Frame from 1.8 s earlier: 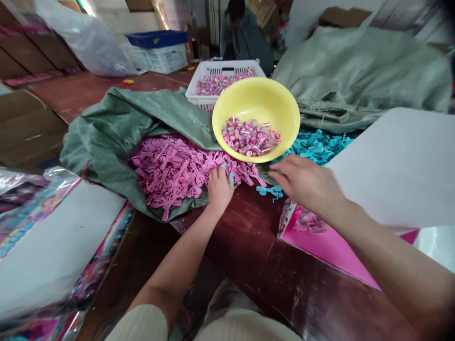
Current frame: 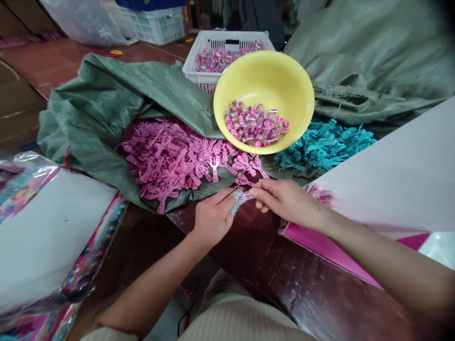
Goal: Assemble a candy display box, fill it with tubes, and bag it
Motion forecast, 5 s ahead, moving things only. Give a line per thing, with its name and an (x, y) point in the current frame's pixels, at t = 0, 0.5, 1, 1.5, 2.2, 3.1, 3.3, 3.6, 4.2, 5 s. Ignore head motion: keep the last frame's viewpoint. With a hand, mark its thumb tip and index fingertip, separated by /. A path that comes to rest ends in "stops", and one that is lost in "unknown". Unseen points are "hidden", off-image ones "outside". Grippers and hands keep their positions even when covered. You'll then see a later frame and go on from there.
pink display box with white lid: (370, 199) (370, 199) (370, 199) (370, 199) (370, 199) (389, 198) (386, 197) (373, 200) stops
pink plastic slingshot-shaped toy: (237, 197) (238, 206) (237, 214) (262, 231) (329, 251) (312, 236) (309, 232) hidden hidden hidden
clear candy tube with pink cap: (248, 196) (242, 190) (240, 200) (271, 216) (365, 259) (329, 239) (320, 231) (315, 220) hidden hidden
clear candy tube with pink cap: hidden hidden hidden (285, 235) (369, 266) (328, 244) (318, 234) (312, 227) hidden hidden
pink plastic slingshot-shaped toy: hidden (249, 181) (249, 181) (249, 181) (249, 181) (249, 181) (249, 181) (249, 181) (233, 193) (248, 209)
left hand: (227, 206)/(242, 199) (252, 211)/(246, 205) (247, 219)/(240, 214) (273, 241)/(270, 236) (303, 266)/(290, 216) (301, 240)/(296, 211) (298, 239)/(296, 212) (301, 232)/(290, 197) (241, 206)/(244, 196) (249, 213)/(253, 201)

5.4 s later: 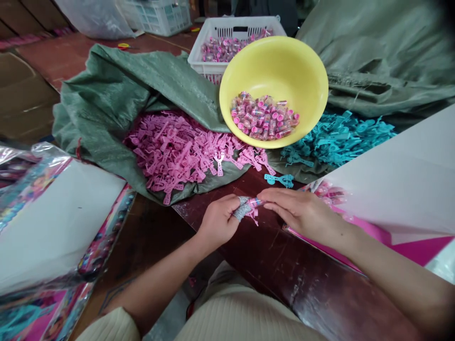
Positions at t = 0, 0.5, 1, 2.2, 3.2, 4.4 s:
pink plastic slingshot-shaped toy: (248, 209) (241, 197) (237, 203) (331, 226) (396, 205) hidden
clear candy tube with pink cap: (257, 202) (247, 183) (240, 188) (342, 214) (433, 221) (351, 194)
clear candy tube with pink cap: hidden (267, 131) (258, 173) (356, 239) (438, 228) (344, 198)
left hand: (241, 211)/(250, 215) (236, 198)/(243, 195) (249, 207)/(245, 205) (329, 241)/(329, 233) (367, 214)/(381, 201) (257, 174)/(260, 167)
right hand: (270, 206)/(255, 201) (257, 140)/(262, 138) (261, 172)/(254, 164) (384, 268)/(377, 229) (410, 225)/(396, 207) (361, 201)/(350, 199)

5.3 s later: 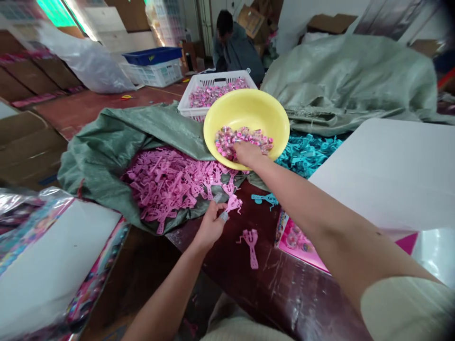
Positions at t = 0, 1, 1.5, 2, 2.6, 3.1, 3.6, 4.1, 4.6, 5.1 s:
pink plastic slingshot-shaped toy: (231, 205) (236, 214) (232, 219) (227, 210) (216, 216) (245, 225) (303, 253) (376, 240) (325, 218) hidden
clear candy tube with pink cap: hidden (244, 210) (240, 217) (227, 195) (218, 203) (255, 210) (326, 259) outside (341, 216) (339, 213)
clear candy tube with pink cap: hidden hidden hidden hidden (227, 174) (262, 226) (332, 265) (447, 255) (343, 221) hidden
left hand: (230, 211)/(227, 203) (229, 220)/(241, 216) (219, 227)/(233, 222) (219, 214)/(223, 217) (226, 219)/(224, 217) (251, 235)/(255, 221) (297, 253)/(303, 249) (335, 245)/(329, 211) (298, 225)/(299, 212) (242, 191)/(232, 184)
right hand: (233, 154)/(235, 150) (246, 214)/(239, 209) (247, 219)/(235, 216) (226, 190)/(226, 183) (231, 173)/(227, 171) (271, 232)/(261, 226) (349, 261)/(325, 259) (421, 263)/(411, 257) (348, 223)/(346, 222) (341, 223)/(339, 224)

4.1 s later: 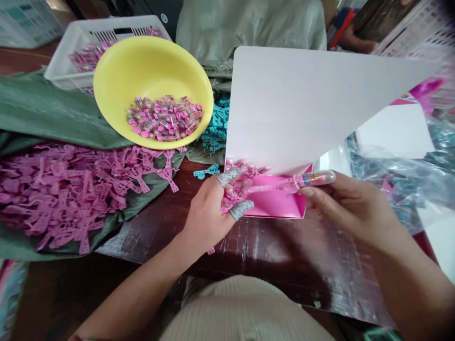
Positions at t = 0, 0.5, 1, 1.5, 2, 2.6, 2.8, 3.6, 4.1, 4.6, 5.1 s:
pink display box with white lid: (281, 142) (281, 142) (281, 142) (281, 142) (281, 142) (281, 142) (281, 142) (275, 150) (272, 148) (274, 148) (271, 152)
pink plastic slingshot-shaped toy: (276, 187) (251, 178) hidden hidden hidden hidden hidden hidden hidden hidden hidden
clear candy tube with pink cap: (318, 177) (262, 173) (260, 170) (256, 167) hidden hidden hidden hidden hidden hidden hidden
clear candy tube with pink cap: (313, 182) (264, 176) hidden hidden hidden hidden hidden hidden hidden hidden hidden
pink plastic slingshot-shaped toy: hidden hidden hidden (158, 178) (144, 198) (197, 185) (210, 177) (231, 168) (230, 169) (246, 166) (244, 167)
left hand: (248, 202)/(238, 174) (221, 195)/(221, 182) (175, 177)/(163, 173) (160, 190)/(158, 178) (145, 207)/(143, 197) (201, 193)/(202, 180) (213, 187)/(216, 176) (228, 174)/(236, 162) (231, 177)/(237, 161) (232, 174)/(249, 162) (236, 175)/(247, 163)
right hand: (300, 194)/(296, 191) (265, 177)/(267, 177) (260, 179)/(263, 180) (254, 178)/(255, 177) (257, 179)/(258, 173) (254, 164)/(249, 162) (251, 168)/(246, 162) (270, 173)/(273, 160) (264, 164)/(257, 157) (260, 168)/(255, 155) (259, 176)/(248, 162)

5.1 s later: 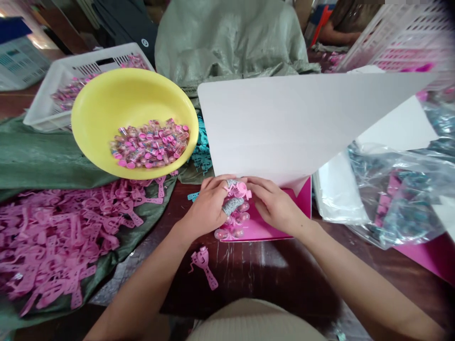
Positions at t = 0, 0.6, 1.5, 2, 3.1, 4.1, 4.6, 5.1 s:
pink display box with white lid: (267, 166) (269, 178) stops
pink plastic slingshot-shaped toy: (239, 190) (245, 186) (146, 257) (143, 254) (125, 252) (131, 258) (169, 261) (243, 272)
clear candy tube with pink cap: hidden hidden hidden (143, 247) (127, 233) (130, 237) (184, 243) (261, 249)
clear candy tube with pink cap: hidden hidden hidden hidden hidden (140, 239) (188, 261) (282, 294)
left hand: (231, 200)/(242, 185) (238, 199)/(241, 187) (144, 260)/(155, 249) (142, 261)/(152, 254) (129, 260)/(138, 248) (140, 262)/(147, 252) (171, 272)/(177, 263) (257, 303)/(254, 273)
right hand: (256, 198)/(242, 184) (262, 197)/(253, 180) (135, 159)/(133, 157) (144, 256)/(138, 250) (121, 179)/(118, 173) (132, 244)/(131, 236) (179, 273)/(184, 259) (286, 333)/(258, 247)

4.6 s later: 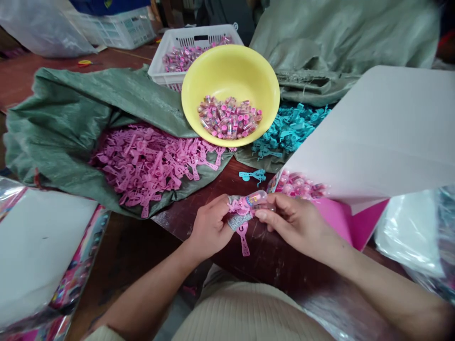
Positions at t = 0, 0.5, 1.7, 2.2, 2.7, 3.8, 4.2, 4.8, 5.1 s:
pink plastic slingshot-shaped toy: (243, 237) (243, 237) (243, 237) (222, 206) (218, 197) (252, 225) (262, 235) (284, 244) (273, 240)
pink plastic slingshot-shaped toy: (240, 207) (307, 240) hidden hidden hidden hidden hidden hidden hidden
clear candy tube with pink cap: (257, 198) (332, 228) (317, 192) (308, 189) hidden hidden hidden hidden hidden
clear candy tube with pink cap: (263, 210) (350, 269) (310, 201) (306, 199) hidden hidden hidden hidden hidden
clear candy tube with pink cap: hidden hidden hidden hidden hidden (263, 223) (271, 216) (301, 233) (288, 225)
clear candy tube with pink cap: hidden hidden hidden hidden hidden hidden (317, 250) (312, 256) (303, 255)
left hand: (242, 214)/(246, 210) (321, 267)/(317, 244) (263, 231)/(250, 208) (219, 211)/(215, 192) (208, 208)/(215, 195) (237, 232)/(253, 232) (260, 235)/(267, 238) (289, 256)/(289, 251) (287, 253)/(288, 243)
right hand: (258, 214)/(254, 209) (351, 297)/(360, 215) (315, 207)/(313, 208) (307, 207)/(307, 204) (243, 123)/(248, 117) (264, 232)/(253, 221) (305, 229)/(299, 225) (323, 231)/(313, 233) (305, 269)/(296, 248)

